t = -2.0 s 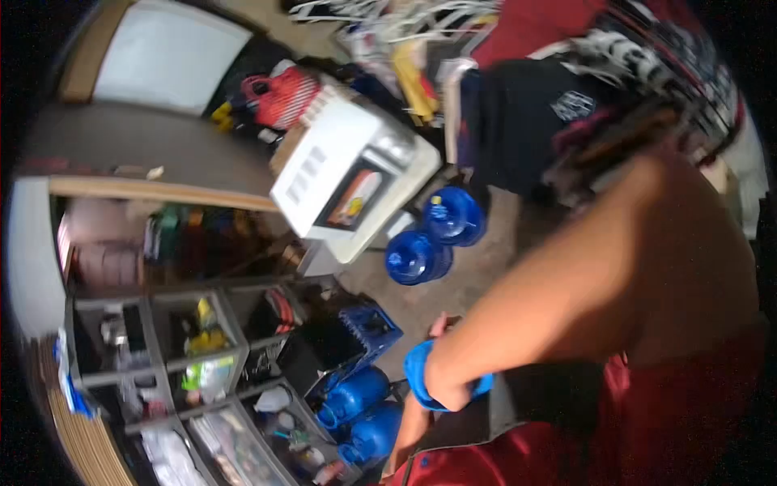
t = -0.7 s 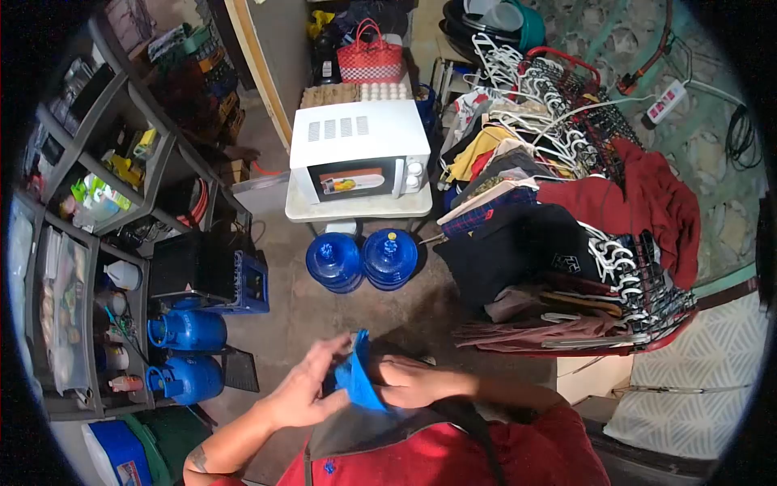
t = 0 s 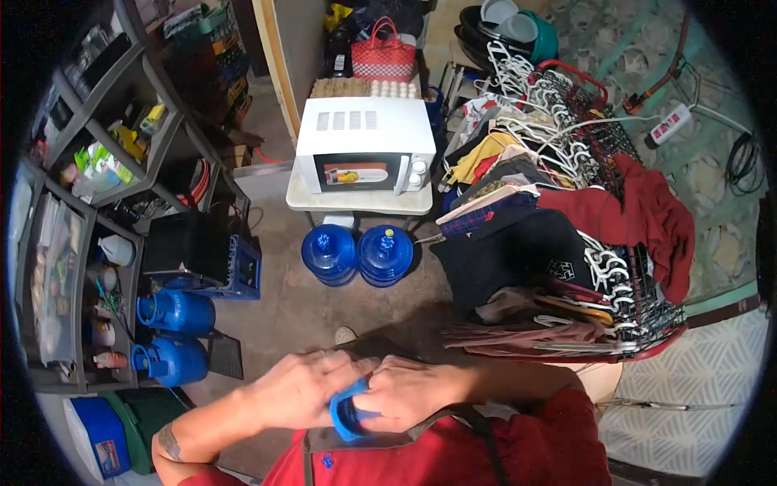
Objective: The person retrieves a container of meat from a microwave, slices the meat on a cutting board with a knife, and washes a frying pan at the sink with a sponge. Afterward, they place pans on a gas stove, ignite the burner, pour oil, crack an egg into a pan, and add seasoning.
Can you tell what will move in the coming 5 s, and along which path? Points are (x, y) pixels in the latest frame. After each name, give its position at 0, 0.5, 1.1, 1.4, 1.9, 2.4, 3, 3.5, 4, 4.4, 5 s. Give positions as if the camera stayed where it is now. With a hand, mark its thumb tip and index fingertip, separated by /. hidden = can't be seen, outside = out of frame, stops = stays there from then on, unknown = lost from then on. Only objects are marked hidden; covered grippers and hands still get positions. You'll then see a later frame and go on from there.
blue cloth: (346, 411) (381, 338) (358, 369) (346, 365) (333, 321) (322, 319) (313, 327) (324, 335) (304, 358) (314, 364) (310, 355)
left hand: (349, 413)/(367, 365) (340, 384)/(355, 344) (335, 417)/(318, 409) (333, 398)/(333, 386) (325, 391)/(345, 376) (327, 401)/(336, 380) (309, 410)/(312, 401) (326, 409)/(327, 402) (340, 374)/(327, 340) (331, 368)/(318, 352) (329, 359)/(322, 334)
right hand: (360, 426)/(371, 408) (374, 360)/(357, 349) (358, 396)/(381, 389) (351, 379)/(358, 377) (335, 340)/(350, 340) (328, 330)/(332, 329) (324, 337)/(329, 335) (323, 335)/(319, 341) (319, 385)/(321, 355) (313, 393)/(337, 373) (310, 382)/(330, 364)

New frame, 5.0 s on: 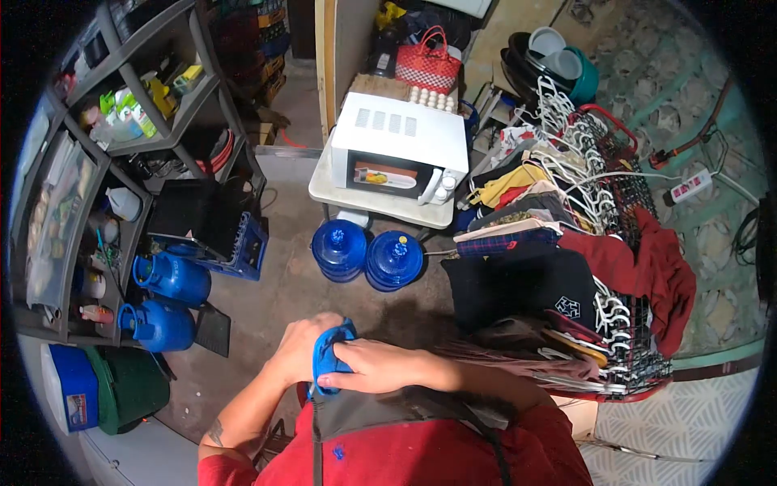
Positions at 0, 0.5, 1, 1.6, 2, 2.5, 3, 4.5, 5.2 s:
blue cloth: (328, 355) (324, 356) (336, 360) (342, 365) (353, 365) (353, 382) (373, 375) (368, 374) (358, 393)
left hand: (347, 361)/(342, 335) (340, 371)/(340, 344) (345, 374)/(339, 354) (355, 368)/(353, 343) (365, 371)/(369, 343) (373, 363)/(399, 312) (379, 371)/(399, 334) (376, 377)/(381, 320) (365, 382)/(374, 343)
right hand: (326, 383)/(345, 366) (324, 383)/(340, 370) (336, 379)/(341, 372) (345, 383)/(357, 370) (360, 383)/(371, 366) (354, 391)/(351, 383) (377, 391)/(381, 381) (369, 397)/(381, 384) (358, 412)/(352, 391)

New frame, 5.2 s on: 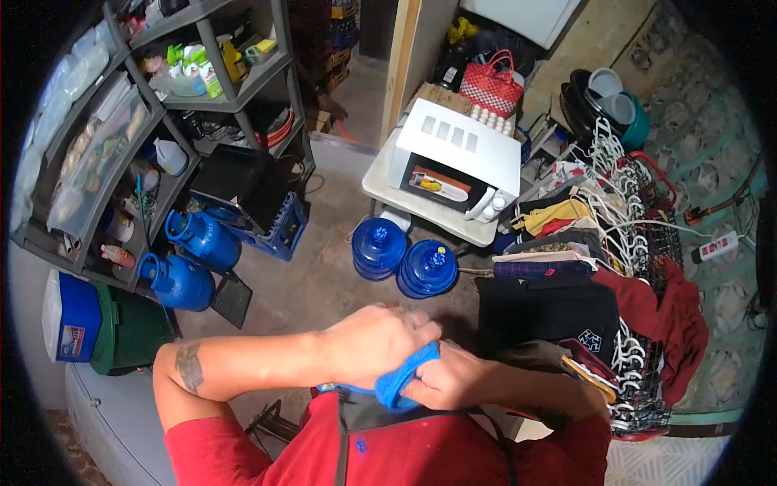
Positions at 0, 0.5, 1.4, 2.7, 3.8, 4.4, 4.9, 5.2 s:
blue cloth: (403, 377) (408, 362) (402, 350) (397, 352) (418, 334) (428, 359) (451, 409) (450, 388)
left hand: (412, 367)/(429, 331) (420, 360)/(440, 322) (413, 332)/(437, 270) (408, 325)/(439, 277) (415, 320)/(425, 297) (419, 354)/(443, 327) (433, 393)/(471, 358) (434, 386)/(445, 356)
right hand: (399, 395)/(396, 375) (400, 381)/(405, 362) (395, 372)/(396, 352) (395, 358)/(402, 355) (417, 349)/(425, 347) (424, 379)/(430, 375) (435, 414)/(433, 408) (437, 400)/(439, 394)

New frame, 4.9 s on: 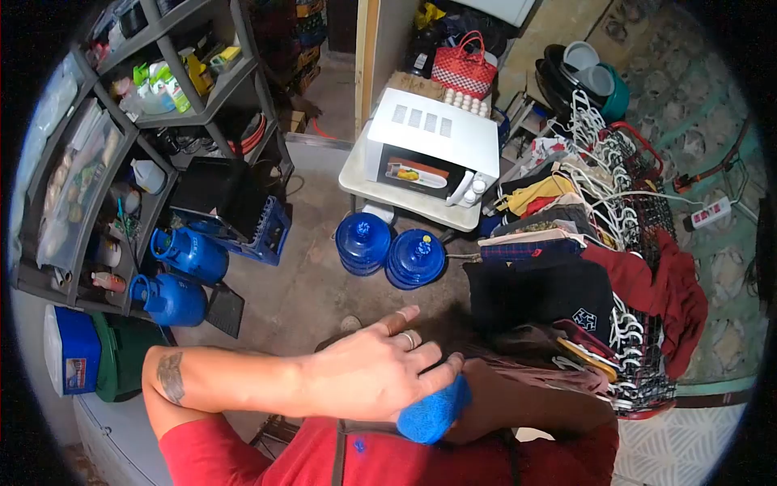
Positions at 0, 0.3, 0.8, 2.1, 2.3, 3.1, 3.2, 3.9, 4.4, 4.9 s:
blue cloth: (433, 411) (433, 387) (439, 386) (457, 347) (439, 340) hidden hidden hidden hidden hidden
white microwave door: (419, 174) (419, 174) (419, 174) (419, 174) (419, 174) (385, 198) (374, 196) (363, 192) (366, 190) (368, 181)
left hand: (413, 396)/(449, 357) (416, 386)/(424, 355) (433, 385)/(480, 329) (480, 242)/(480, 194) (441, 174)/(443, 190) (406, 257)/(389, 245) (383, 249)/(363, 236) (338, 232)/(336, 235) (342, 233)/(341, 239) (347, 227)/(346, 233)
right hand: (418, 416)/(416, 410) (422, 400)/(423, 394) (425, 405)/(412, 383) (476, 353)/(473, 343) (472, 366)/(470, 362) (460, 211)/(462, 217) (460, 203)/(462, 210) (474, 195)/(469, 196) (434, 175)/(430, 178) (419, 165)/(414, 167)

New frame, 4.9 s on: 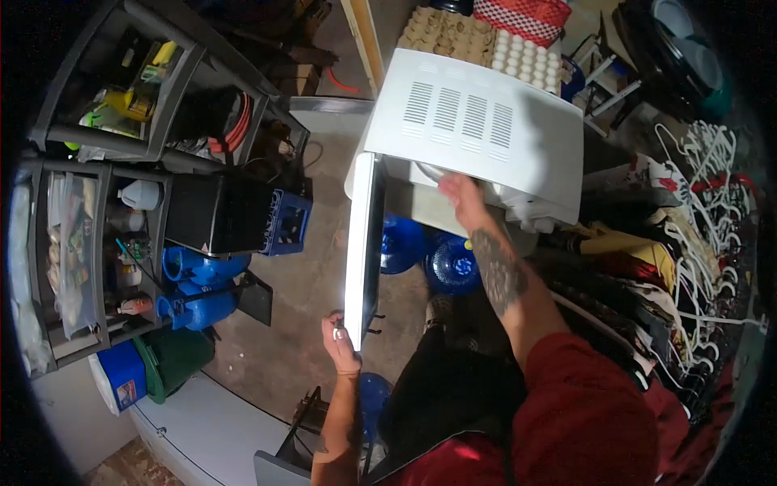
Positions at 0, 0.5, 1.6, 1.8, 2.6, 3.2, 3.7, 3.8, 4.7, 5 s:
white microwave door: (365, 248) (426, 248) (507, 299) (507, 299) hidden hidden hidden hidden hidden hidden
clear plastic container of meat: hidden (526, 285) outside outside outside outside outside stops
blue and white patterned curtain: outside outside outside outside (680, 469) outside stops
left hand: (337, 329)/(342, 317) (442, 315)/(438, 315) (490, 426)/(492, 418) (520, 478)/(521, 477) outside/(676, 484) outside outside/(640, 485) stops
right hand: (456, 172)/(449, 172) (535, 332)/(532, 321) outside outside outside outside outside outside outside outside

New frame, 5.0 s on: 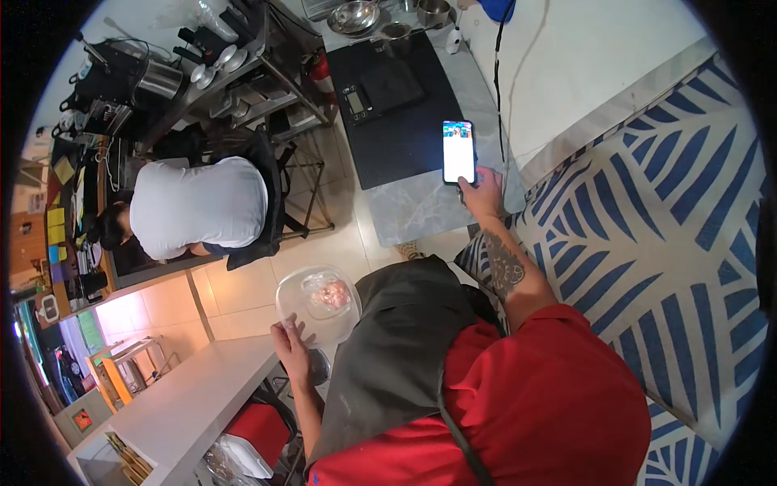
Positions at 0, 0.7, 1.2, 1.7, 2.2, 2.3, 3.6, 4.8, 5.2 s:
clear plastic container of meat: (318, 306) (321, 353) (330, 366) (328, 360) (327, 360) (327, 360) (331, 355) stops
smartphone: (459, 152) (458, 152) (458, 152) (458, 152) (458, 152) (458, 152) (459, 153) (460, 148) (467, 165)
left hand: (288, 322)/(291, 321) (306, 371)/(304, 374) (330, 384)/(321, 388) (327, 379)/(317, 381) (326, 377)/(317, 380) (326, 377)/(317, 379) (328, 371)/(319, 374) stops
right hand: (462, 180)/(479, 167) (465, 130)/(478, 126) (458, 146)/(485, 131) (472, 134)/(469, 131) (477, 156)/(480, 150) (476, 160)/(478, 153) (466, 159)/(479, 152) (444, 170)/(484, 145) (460, 188)/(493, 159)

